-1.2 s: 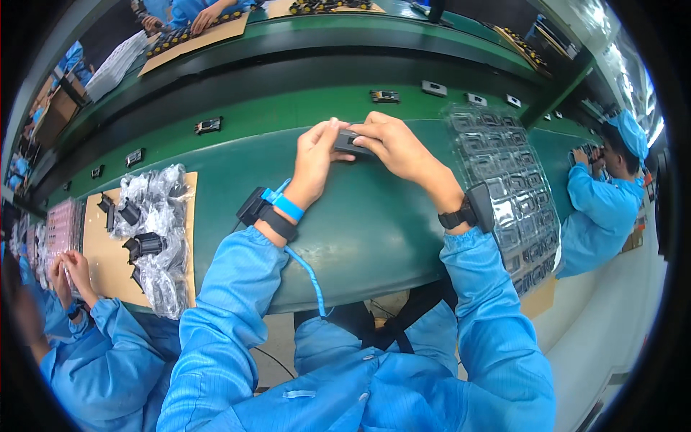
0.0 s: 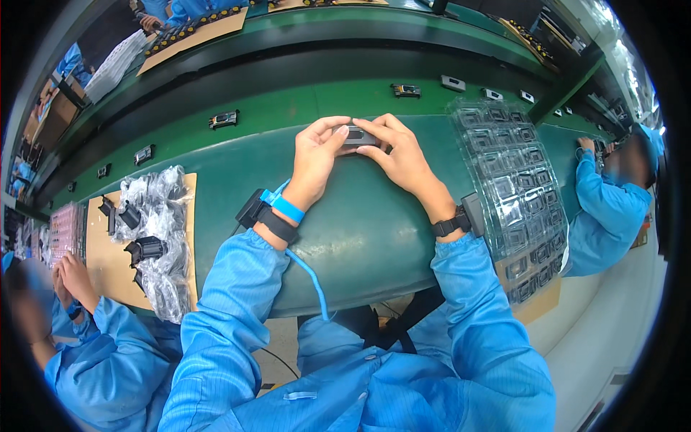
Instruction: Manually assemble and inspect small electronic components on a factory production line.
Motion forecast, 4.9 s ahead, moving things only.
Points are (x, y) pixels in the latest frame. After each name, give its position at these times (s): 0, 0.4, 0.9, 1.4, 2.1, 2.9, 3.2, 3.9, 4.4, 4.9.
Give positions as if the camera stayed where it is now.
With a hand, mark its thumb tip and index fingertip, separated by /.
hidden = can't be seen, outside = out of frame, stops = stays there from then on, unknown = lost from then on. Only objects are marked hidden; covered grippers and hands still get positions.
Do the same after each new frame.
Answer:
small device with gray cover: (357, 137) (358, 138) (392, 91) stops
black electronic module: (406, 91) (406, 91) (379, 107) (353, 124) (383, 128) (408, 155) (394, 149) (324, 149) (317, 148) (329, 145)
gray plastic cover: hidden hidden hidden hidden hidden hidden (520, 194) (386, 128) (365, 132) (364, 131)
left hand: (344, 128)/(351, 120) (348, 129)/(353, 119) (338, 130)/(332, 116) (348, 127)/(345, 113) (344, 131)/(347, 121) (349, 135)/(348, 125) (352, 136)/(351, 127) (342, 124)/(349, 123) (344, 123)/(350, 116) (348, 128)/(353, 117)
right hand: (363, 151)/(356, 120) (366, 139)/(359, 120) (397, 84)/(395, 71) (353, 132)/(361, 111) (358, 135)/(358, 123) (528, 189)/(525, 178) (534, 195)/(526, 187) (390, 131)/(387, 121) (361, 130)/(359, 123) (371, 133)/(364, 122)

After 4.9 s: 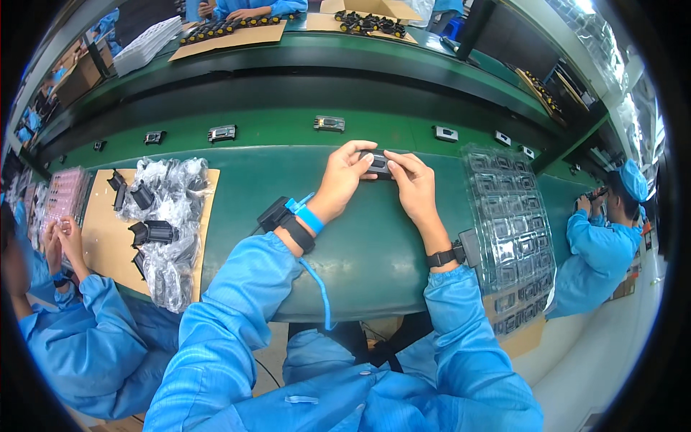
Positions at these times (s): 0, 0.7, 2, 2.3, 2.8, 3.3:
gray plastic cover: (377, 162) (414, 125) stops
black electronic module: (329, 124) (329, 124) (377, 160) (378, 160) (374, 165) (373, 165)
left hand: (372, 156)/(377, 147) (373, 155)/(366, 140) (370, 159)/(368, 147) stops
right hand: (390, 164)/(386, 153) (413, 121)/(416, 105) (382, 164)/(380, 149) (381, 163)/(379, 150) (412, 161)/(407, 145) (504, 170)/(497, 157)

